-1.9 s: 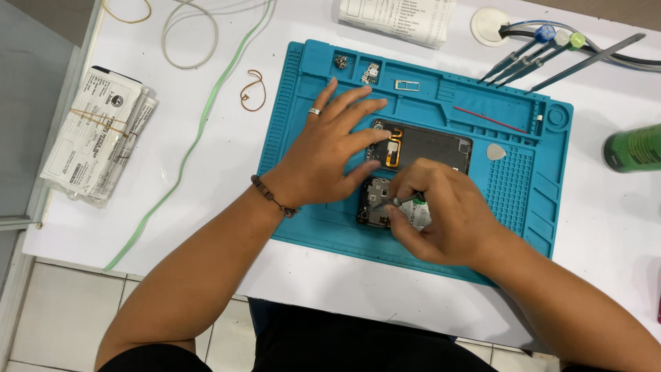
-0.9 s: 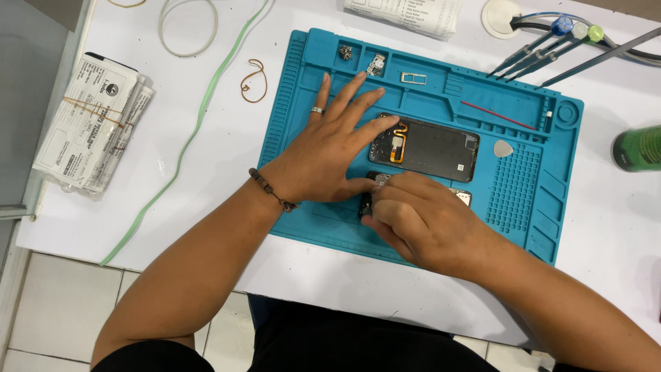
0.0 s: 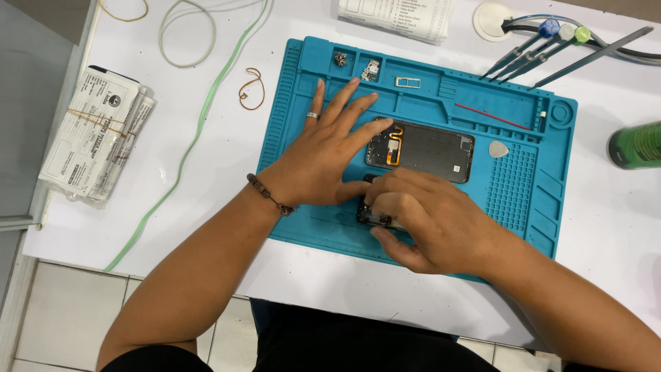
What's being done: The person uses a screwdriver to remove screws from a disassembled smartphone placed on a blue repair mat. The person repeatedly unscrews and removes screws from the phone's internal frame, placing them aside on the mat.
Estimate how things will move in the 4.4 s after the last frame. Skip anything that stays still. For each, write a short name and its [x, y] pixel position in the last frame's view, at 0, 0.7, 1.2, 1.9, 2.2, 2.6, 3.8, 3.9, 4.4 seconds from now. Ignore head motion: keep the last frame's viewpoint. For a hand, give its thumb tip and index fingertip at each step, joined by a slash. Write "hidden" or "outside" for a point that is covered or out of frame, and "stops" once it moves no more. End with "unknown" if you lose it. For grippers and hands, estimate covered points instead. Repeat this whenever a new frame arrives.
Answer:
right hand: [372, 228]/[377, 211] [360, 230]/[384, 209] [358, 237]/[380, 211] [363, 217]/[383, 213] [372, 227]/[376, 212] [369, 215]/[379, 217] [383, 216]/[376, 216] [371, 227]/[376, 213] [367, 230]/[377, 209]

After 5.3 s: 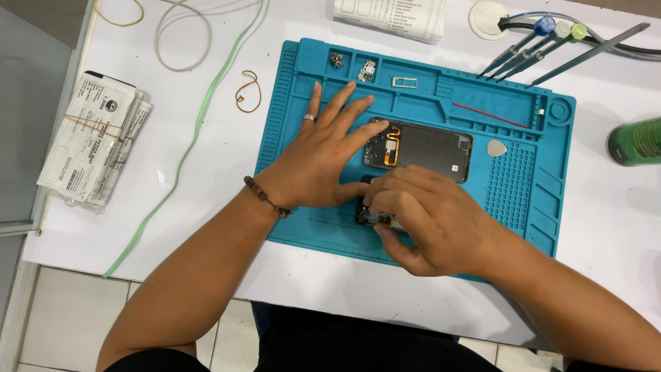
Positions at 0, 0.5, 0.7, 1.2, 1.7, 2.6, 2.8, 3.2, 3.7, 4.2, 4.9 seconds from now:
silver precision screwdriver with black cap: [380, 218] [378, 215] [379, 215] [380, 215] [382, 215] [432, 166] [438, 159] [531, 160] [545, 154] [527, 162] [527, 162]
left hand: [373, 191]/[387, 125] [372, 191]/[388, 126] [376, 193]/[387, 126] [375, 193]/[388, 126] [377, 194]/[388, 126] [373, 183]/[382, 174] [387, 175]/[379, 179] [381, 147]/[381, 143] [386, 224]/[402, 167] [376, 229]/[379, 188] [374, 231]/[385, 181]
right hand: [374, 222]/[376, 212] [366, 226]/[378, 205] [361, 217]/[383, 207] [359, 220]/[381, 207] [356, 235]/[383, 208] [424, 174]/[446, 155] [427, 163]/[458, 145] [516, 158]/[567, 152] [546, 163]/[559, 166] [524, 175]/[531, 162] [483, 159]/[451, 171]

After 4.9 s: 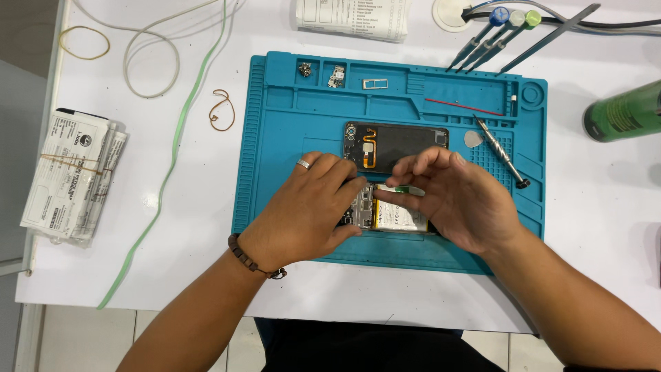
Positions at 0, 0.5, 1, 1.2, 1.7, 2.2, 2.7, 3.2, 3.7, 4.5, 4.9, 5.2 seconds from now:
silver precision screwdriver with black cap: [500, 151] [500, 151] [500, 151] [500, 151] [500, 151] [500, 151] [495, 145] [473, 198] [442, 201] [403, 216] [402, 217] [394, 229]
right hand: [448, 157]/[420, 172] [454, 156]/[417, 176] [456, 154]/[416, 181] [455, 154]/[415, 184] [457, 159]/[415, 185] [458, 168]/[447, 166] [498, 160]/[514, 149] [457, 219]/[464, 194] [448, 206]/[447, 197] [408, 210]/[419, 198] [406, 212]/[417, 200] [386, 234]/[402, 220]

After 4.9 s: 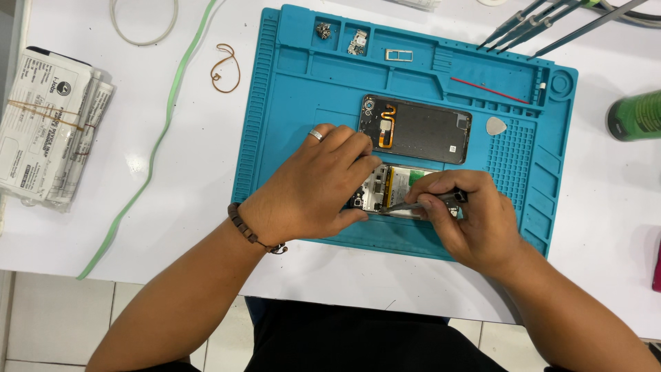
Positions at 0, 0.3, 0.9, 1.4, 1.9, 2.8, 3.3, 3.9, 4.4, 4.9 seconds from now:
silver precision screwdriver with black cap: [421, 204] [415, 216] [400, 223] [404, 219] [406, 218] [410, 219] [410, 217] [413, 217] [420, 217] [419, 218]
right hand: [425, 198]/[440, 187] [403, 221]/[425, 208] [410, 232]/[405, 236] [411, 226]/[417, 232] [416, 224]/[415, 228] [403, 224]/[417, 218] [401, 223]/[423, 216] [418, 221]/[422, 223] stops

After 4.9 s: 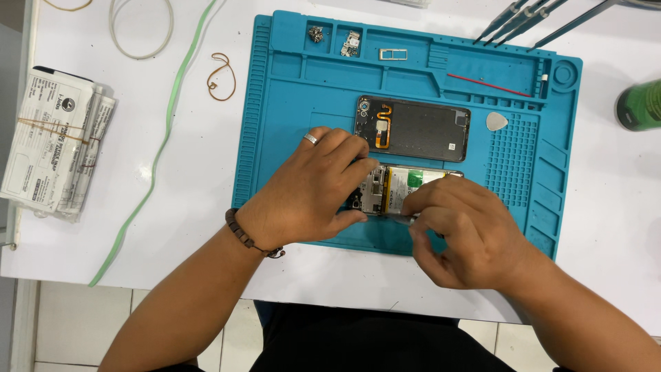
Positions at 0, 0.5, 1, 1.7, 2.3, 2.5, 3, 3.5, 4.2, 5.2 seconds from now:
silver precision screwdriver with black cap: [411, 220] [411, 218] [447, 193] [503, 140] [533, 104] [525, 108] [529, 108] [521, 110] [516, 116] [516, 114]
silver metal motherboard shield plate: [372, 190] [372, 190] [372, 190] [372, 190] [376, 186] [376, 187] [342, 105] [371, 107] [383, 113] [380, 125]
left hand: [364, 223]/[370, 169] [364, 224]/[373, 168] [366, 225]/[376, 164] [375, 138]/[368, 141] [372, 214]/[379, 164] [373, 213]/[377, 165] [334, 116]/[335, 117] [365, 118]/[371, 118] [375, 136]/[380, 127] [365, 151]/[396, 100]
right hand: [414, 224]/[420, 222] [405, 225]/[422, 220] [435, 202]/[479, 188] [494, 137]/[545, 132] [528, 108]/[575, 99] [520, 110]/[566, 102] [523, 111]/[569, 103] [515, 113]/[562, 105] [507, 118]/[554, 108] [512, 113]/[560, 102]

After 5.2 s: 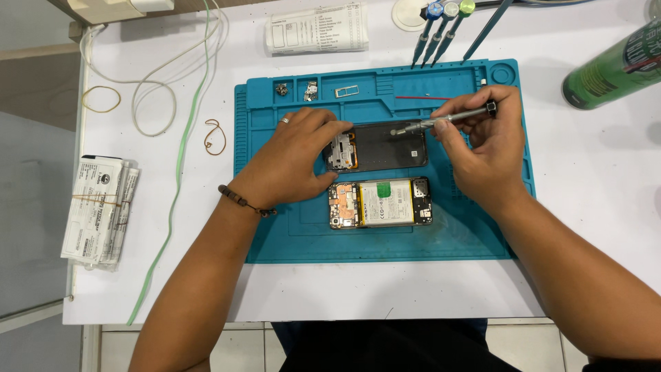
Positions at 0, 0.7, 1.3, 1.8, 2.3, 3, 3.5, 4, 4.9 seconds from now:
silver precision screwdriver with black cap: [444, 120] [445, 121] [443, 146] [442, 158] [435, 164] [423, 171] [408, 177] [410, 181] [414, 178]
black phone back cover with orange flex cable: [375, 147] [335, 136] stops
silver metal motherboard shield plate: [340, 151] [300, 141] stops
left hand: [333, 174]/[347, 128] [293, 169]/[306, 117] [368, 230]/[384, 178] [354, 227]/[372, 175] [384, 234]/[389, 180] [382, 234]/[381, 180] [383, 235]/[380, 183] [381, 236]/[380, 183] [392, 231]/[376, 191]
right hand: [442, 119]/[474, 103] [444, 119]/[476, 103] [440, 140]/[457, 123] [439, 159]/[448, 139] [424, 167]/[442, 147] [402, 168]/[428, 160] [398, 178]/[410, 172] [419, 187]/[415, 177] [418, 188]/[419, 173]

